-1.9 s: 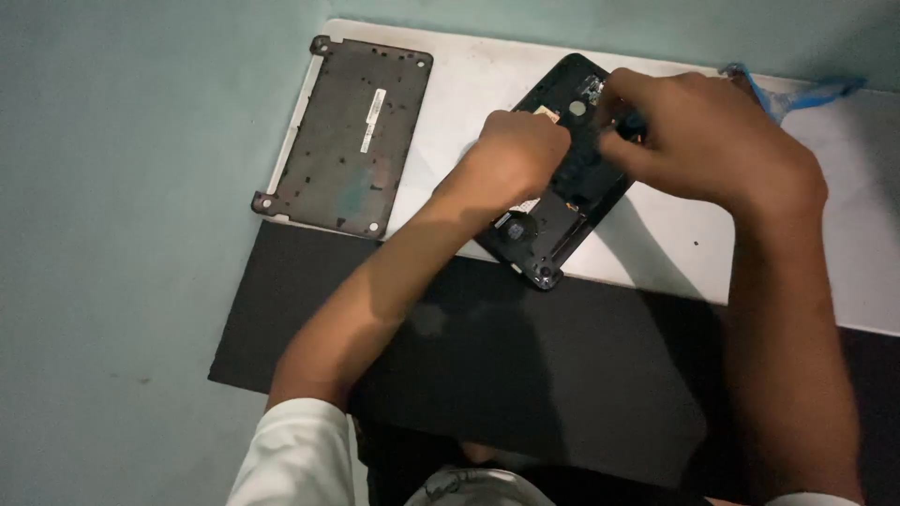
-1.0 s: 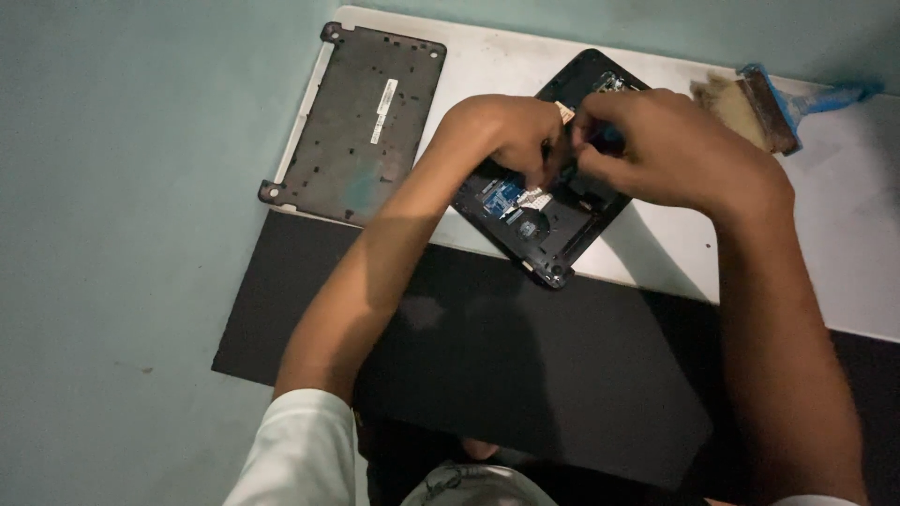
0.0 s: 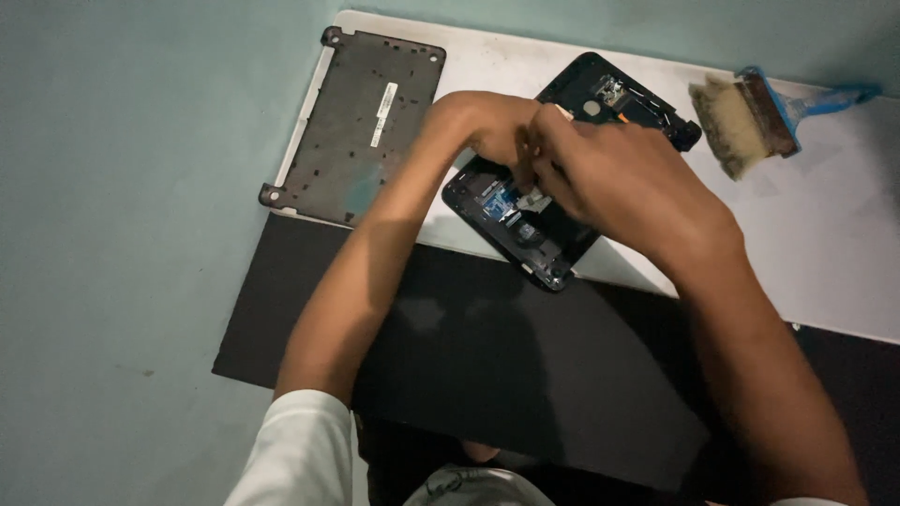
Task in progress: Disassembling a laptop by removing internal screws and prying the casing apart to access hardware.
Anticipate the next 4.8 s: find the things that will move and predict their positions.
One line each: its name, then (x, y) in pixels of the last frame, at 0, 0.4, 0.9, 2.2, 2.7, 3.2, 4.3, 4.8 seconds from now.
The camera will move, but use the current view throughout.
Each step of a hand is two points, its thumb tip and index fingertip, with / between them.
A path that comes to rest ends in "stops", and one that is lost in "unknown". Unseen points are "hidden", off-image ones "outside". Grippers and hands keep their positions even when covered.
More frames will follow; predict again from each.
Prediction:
blue and black screwdriver: hidden hidden (578, 171) (670, 122) (571, 160) (566, 167) (564, 171) (543, 174)
left hand: (532, 186)/(556, 177) (534, 200)/(546, 190) (536, 202)/(550, 191) (542, 185)/(545, 181) (513, 208)/(517, 185) (513, 210)/(519, 187) (515, 211)/(521, 189) (513, 189)/(510, 181)
right hand: (544, 169)/(559, 150) (561, 192)/(554, 159) (574, 196)/(560, 174) (641, 120)/(655, 100) (542, 171)/(550, 173) (537, 180)/(547, 177) (537, 183)/(543, 178) (528, 185)/(522, 156)

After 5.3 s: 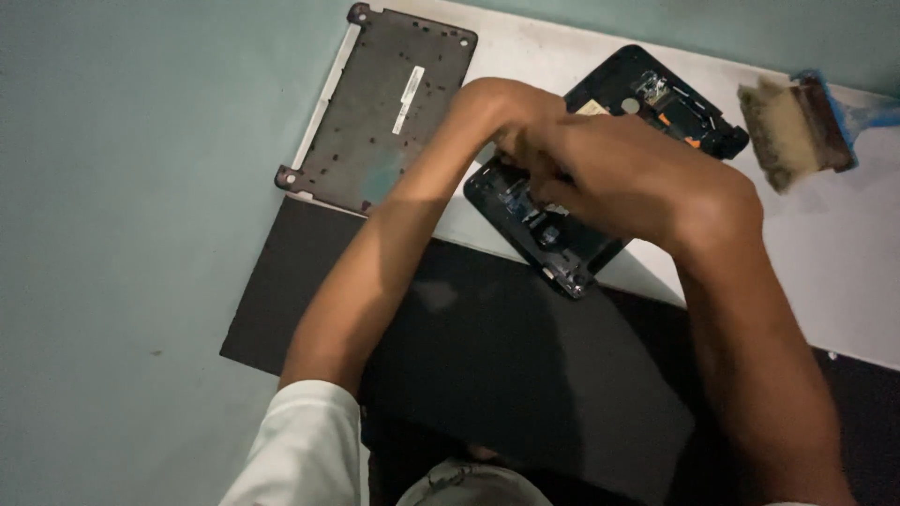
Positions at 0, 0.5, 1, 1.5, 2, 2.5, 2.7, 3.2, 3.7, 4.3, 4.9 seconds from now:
blue and black screwdriver: hidden hidden hidden hidden (571, 173) (579, 154) (586, 150) (676, 111) (689, 111) (663, 122) (673, 119)
left hand: (535, 170)/(523, 151) (544, 175)/(529, 167) (538, 199)/(522, 184) (536, 188)/(533, 185) (538, 203)/(522, 182) (538, 206)/(540, 187) (542, 210)/(533, 189) (542, 196)/(557, 174) (552, 210)/(556, 164) (545, 191)/(567, 175) (582, 219)/(563, 169)
right hand: (545, 191)/(561, 189) (552, 199)/(543, 170) (550, 170)/(550, 154) (541, 166)/(557, 144) (551, 202)/(549, 154) (552, 166)/(566, 143) (571, 168)/(575, 148) (638, 130)/(650, 103) (656, 128)/(669, 106) (635, 139)/(649, 122) (641, 136)/(658, 115)

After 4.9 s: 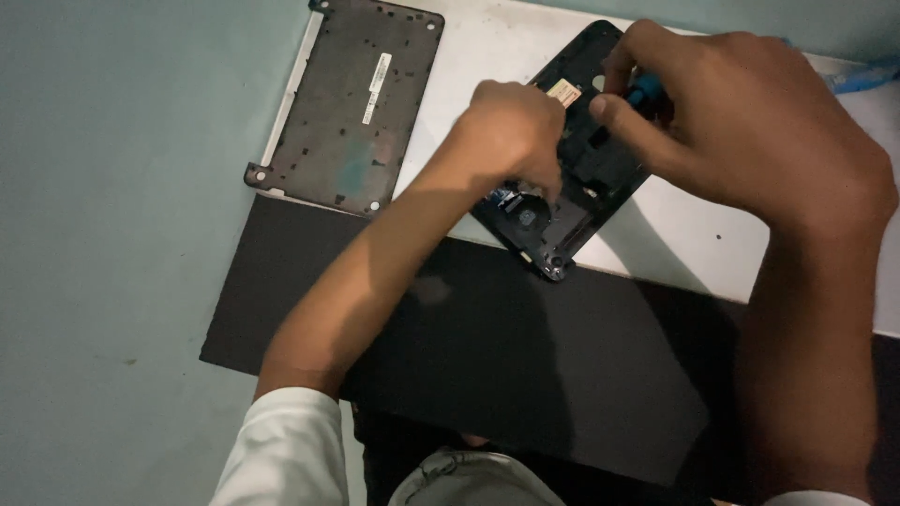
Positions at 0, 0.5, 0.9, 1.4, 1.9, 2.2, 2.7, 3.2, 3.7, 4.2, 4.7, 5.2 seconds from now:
blue and black screwdriver: (637, 94) (625, 104) (626, 103) (630, 100) (626, 104) (626, 105) (602, 106) (600, 111) (599, 119) hidden hidden hidden
left hand: (558, 202)/(537, 152) (529, 202)/(529, 154) (526, 182)/(561, 129) (532, 176)/(552, 134) (537, 169)/(549, 153) (536, 170)/(554, 149) (536, 179)/(531, 169) (539, 179)/(529, 171) (536, 178)/(530, 172) (500, 116)/(510, 132) (510, 138)/(529, 136) (521, 147)/(536, 139)
right hand: (607, 113)/(623, 91) (598, 120)/(615, 103) (602, 120)/(615, 101) (600, 119)/(618, 101) (599, 123)/(613, 103) (601, 120)/(613, 102) (575, 124)/(579, 117) (572, 130)/(586, 119) (580, 137)/(585, 132) (536, 135)/(548, 95) (555, 132)/(581, 112) (540, 104)/(604, 120)

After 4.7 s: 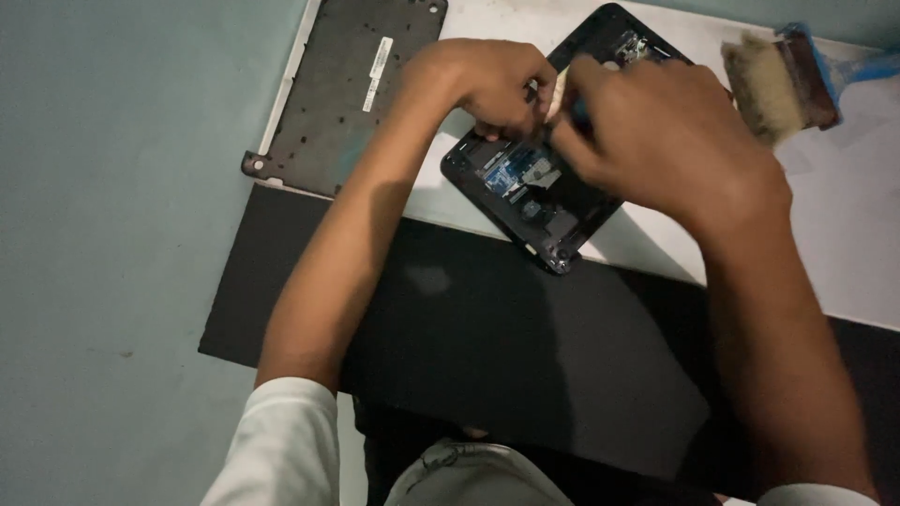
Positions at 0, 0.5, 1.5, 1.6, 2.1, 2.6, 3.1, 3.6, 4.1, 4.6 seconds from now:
open black laptop: (585, 135) (585, 135) (585, 135) (585, 135) (585, 135) (585, 135) (585, 135) (585, 135) (555, 130) (554, 130)
blue and black screwdriver: hidden hidden hidden hidden hidden hidden (572, 114) (735, 68) (752, 91) (759, 64)
left hand: (515, 126)/(534, 124) (526, 136)/(541, 127) (524, 136)/(507, 114) (523, 135)/(508, 115) (517, 133)/(508, 106) (521, 127)/(507, 111) (518, 128)/(508, 111) (625, 218)/(676, 87) (564, 211)/(639, 102) (580, 208)/(617, 70)
right hand: (561, 119)/(588, 99) (546, 90)/(612, 107) (553, 105)/(617, 109) (541, 118)/(608, 109) (563, 110)/(586, 91) (538, 102)/(609, 107) (542, 121)/(588, 88) (752, 59)/(775, 42) (699, 90)/(700, 91) (711, 102)/(700, 100)

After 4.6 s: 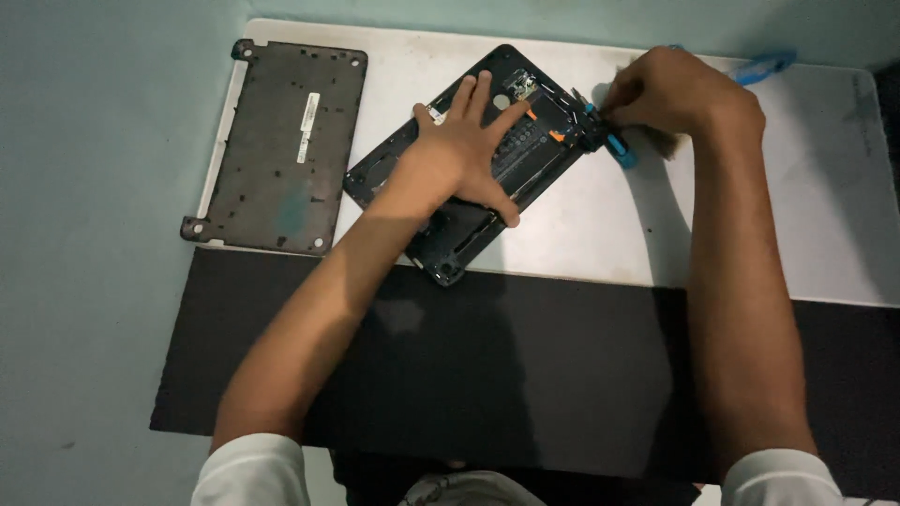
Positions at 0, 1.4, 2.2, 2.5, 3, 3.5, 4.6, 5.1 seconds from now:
open black laptop: (474, 162) (432, 113) (444, 88) (440, 90) (448, 92) (462, 93) stops
flat metal pry tool: hidden (541, 84) (525, 56) (537, 142) (497, 118) (498, 114) (539, 154) (542, 155)
left hand: (515, 228)/(528, 100) (506, 127)/(443, 35) (500, 168)/(476, 50) (522, 168)/(537, 73) (484, 58)/(492, 25) (483, 56)/(467, 18) (524, 105)/(511, 39) (524, 103)/(509, 38)
right hand: (615, 118)/(607, 117) (561, 60)/(553, 44) (545, 62)/(553, 84) (537, 140)/(551, 151) (495, 106)/(500, 123) (495, 108)/(487, 99) (538, 149)/(542, 164) (538, 151)/(554, 164)

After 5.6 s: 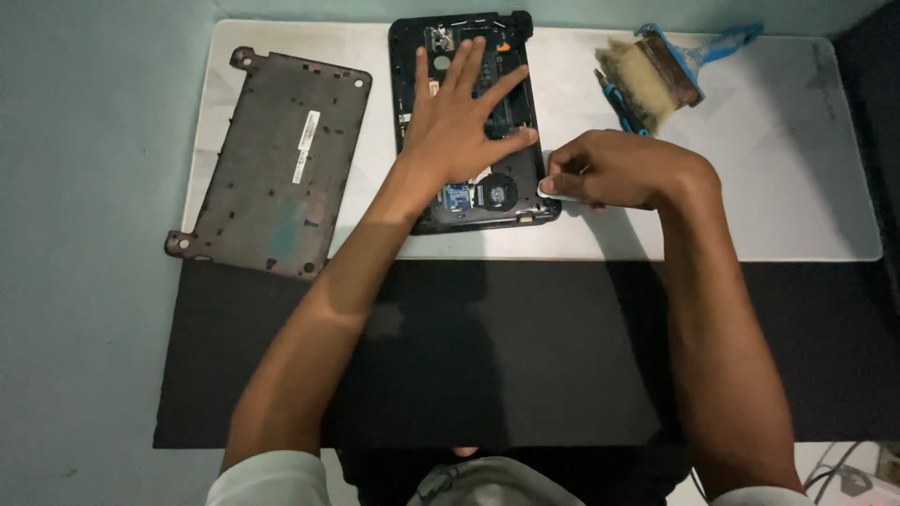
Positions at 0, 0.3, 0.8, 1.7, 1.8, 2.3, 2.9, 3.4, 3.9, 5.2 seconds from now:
flat metal pry tool: (557, 194) (565, 194) (553, 193) (550, 193) (551, 192) (548, 195) (590, 202) (570, 197) (554, 192) (558, 194)
right hand: (543, 184)/(574, 206) (545, 190)/(563, 206) (543, 186)/(581, 212) (542, 183)/(592, 208) (542, 182)/(585, 210) (545, 190)/(582, 217) (586, 202)/(591, 220) (563, 200)/(563, 206) (556, 193)/(567, 206) (555, 192)/(578, 229)

